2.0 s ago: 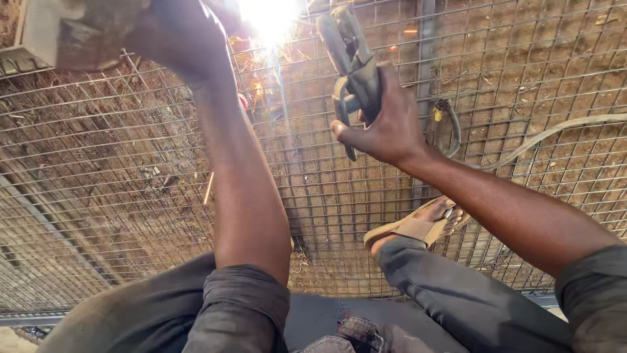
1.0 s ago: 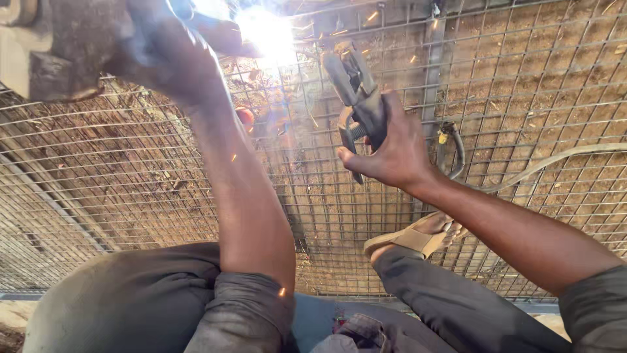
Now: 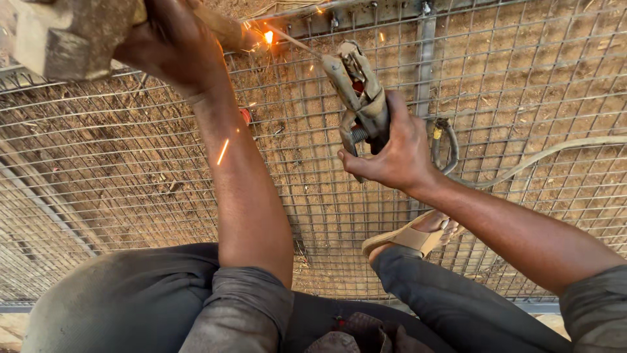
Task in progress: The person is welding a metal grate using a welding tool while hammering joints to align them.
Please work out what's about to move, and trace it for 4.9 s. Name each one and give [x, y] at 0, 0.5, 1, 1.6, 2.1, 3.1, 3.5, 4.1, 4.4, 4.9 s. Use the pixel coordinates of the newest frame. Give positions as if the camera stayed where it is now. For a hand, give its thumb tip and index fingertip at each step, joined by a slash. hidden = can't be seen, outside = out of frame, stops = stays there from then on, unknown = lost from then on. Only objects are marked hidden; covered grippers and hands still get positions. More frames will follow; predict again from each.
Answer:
hammer with wooden handle: [113, 24] [108, 20] outside [132, 15] [27, 95] [91, 60] [90, 51] [85, 60] stops
welding electrode holder: [364, 102] [365, 98] [369, 95] [376, 94] [368, 86] [336, 77] [335, 72] [339, 73] [339, 67] [337, 66]
left hand: outside/[189, 29] outside/[174, 12] outside outside [8, 59]/[36, 61] [96, 24]/[119, 28] [98, 12]/[125, 21] [82, 11]/[96, 14] [77, 15]/[113, 28] [78, 12]/[106, 31]
right hand: [345, 152]/[375, 103] [345, 148]/[375, 98] [344, 146]/[381, 98] [341, 141]/[379, 88] [336, 136]/[372, 77] [311, 130]/[343, 78] [314, 120]/[344, 69] [318, 119]/[343, 72] stops

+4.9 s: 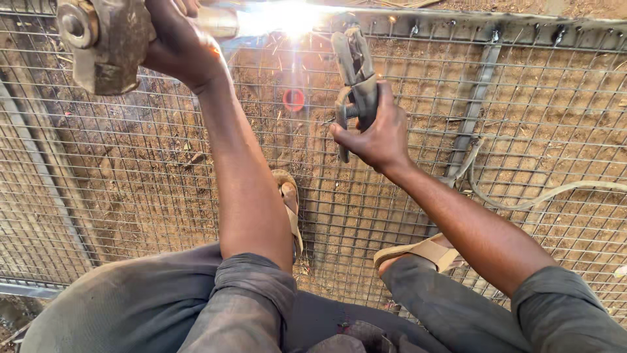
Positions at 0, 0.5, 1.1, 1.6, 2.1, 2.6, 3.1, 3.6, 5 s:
hammer with wooden handle: [135, 34] [135, 33] [145, 33] [123, 69] [126, 72] [130, 74] [145, 82] [174, 126] [90, 42]
welding electrode holder: [360, 86] [355, 80] [355, 82] [355, 76] [356, 79] [359, 73] [366, 67] [364, 65] [379, 54]
left hand: outside/[165, 14] outside/[173, 13] [168, 3]/[176, 4] [133, 37]/[125, 32] unknown
right hand: [333, 125]/[364, 91] [329, 124]/[358, 85] [331, 124]/[362, 83] [327, 120]/[356, 81] [330, 119]/[355, 80] [333, 113]/[359, 70] [334, 108]/[362, 63] [332, 104]/[364, 61] [341, 94]/[376, 41]

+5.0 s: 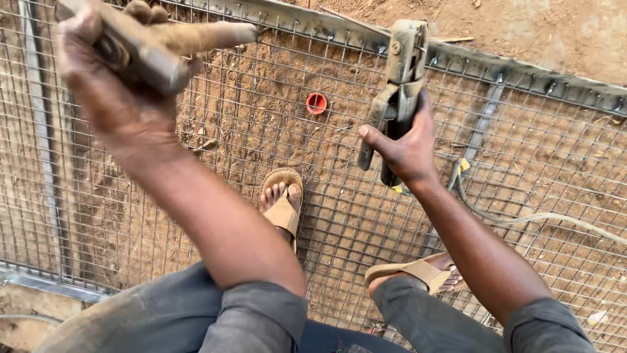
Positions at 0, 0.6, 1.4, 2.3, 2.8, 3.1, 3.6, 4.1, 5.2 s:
hammer with wooden handle: [152, 47] [322, 88] [559, 113] outside [598, 59] [619, 61] [604, 81] [612, 70] [614, 76]
welding electrode holder: [401, 98] [498, 147] outside outside outside [614, 174] [551, 156] [541, 150] [519, 150]
left hand: [90, 20]/outside [319, 73]/[304, 62] [563, 111]/[558, 91] outside/[624, 105] [592, 65]/[598, 53] [615, 62]/[624, 50] [597, 88]/[604, 75] [611, 65]/[617, 55] [612, 74]/[616, 63]
right hand: [361, 127]/[399, 85] [460, 167]/[486, 146] outside outside outside [602, 161]/[615, 173] [538, 151]/[549, 162] [529, 145]/[538, 160] [505, 144]/[521, 161]

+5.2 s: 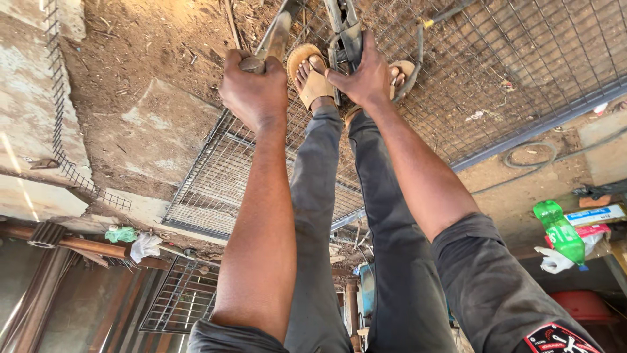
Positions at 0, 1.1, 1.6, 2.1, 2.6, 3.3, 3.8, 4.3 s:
hammer with wooden handle: [269, 51] [264, 51] [262, 50] [264, 50] [260, 51] [266, 49] [263, 51] [258, 58]
welding electrode holder: [349, 41] [347, 36] [346, 34] [349, 34] [349, 36] [355, 42] [358, 46] [374, 94]
right hand: [329, 74]/[365, 35] [327, 66]/[352, 39] [331, 62]/[350, 34] [330, 63]/[356, 35] [331, 62]/[354, 32] [335, 71]/[367, 36] [335, 71]/[362, 41] [346, 114]/[377, 86]

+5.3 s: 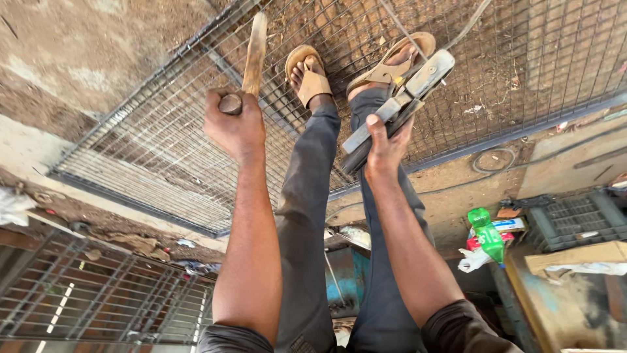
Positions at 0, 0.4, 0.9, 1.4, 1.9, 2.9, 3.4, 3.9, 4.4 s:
hammer with wooden handle: [247, 78] [249, 76] [270, 66] [269, 53] [324, 41] [316, 42] [334, 17] [342, 20] [347, 17]
welding electrode holder: [400, 106] [397, 89] [402, 87] [407, 75] [423, 72] [440, 22] [409, 21] [381, 22] [380, 16]
left hand: [243, 95]/[236, 93] [250, 92]/[240, 92] [278, 78]/[260, 78] [273, 67]/[260, 69] [327, 61]/[316, 59] [315, 61]/[305, 59] [338, 36]/[329, 33] [344, 32]/[334, 29] [346, 32]/[336, 27]
right hand: [372, 117]/[411, 104] [371, 106]/[403, 81] [373, 101]/[406, 77] [374, 93]/[415, 72] [389, 82]/[423, 61] [416, 21]/[440, 5] [385, 41]/[413, 18] [359, 46]/[389, 21] [358, 41]/[386, 13]

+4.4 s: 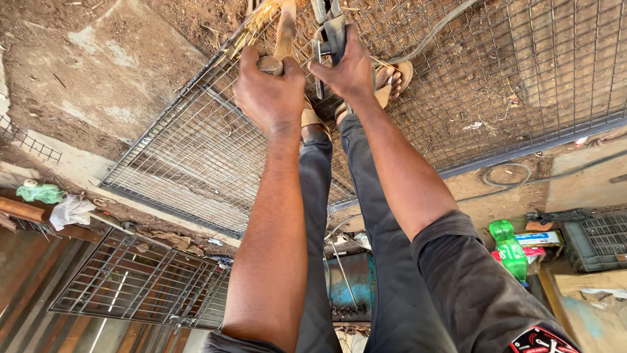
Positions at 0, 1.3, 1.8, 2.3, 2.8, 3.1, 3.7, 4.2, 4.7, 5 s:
hammer with wooden handle: [280, 49] [279, 53] [276, 54] [271, 50] [232, 87] [175, 129] [147, 115] [127, 96] [126, 110] [128, 112]
welding electrode holder: [332, 39] [335, 42] [329, 39] [349, 51] [357, 66] [296, 91] [265, 100] [239, 92] [229, 85] [228, 84]
left hand: [282, 62]/[272, 59] [286, 63]/[274, 60] [282, 61]/[268, 59] [288, 58]/[269, 59] [236, 95]/[223, 96] [181, 137]/[170, 141] [153, 125]/[143, 124] [150, 106]/[132, 106] [123, 119]/[110, 117] [122, 117]/[107, 117]
right hand: [314, 64]/[338, 37] [316, 65]/[343, 36] [315, 65]/[335, 37] [324, 70]/[353, 43] [323, 84]/[374, 51] [267, 109]/[311, 79] [237, 119]/[282, 93] [222, 113]/[248, 94] [217, 103]/[236, 78] [214, 100]/[235, 74]

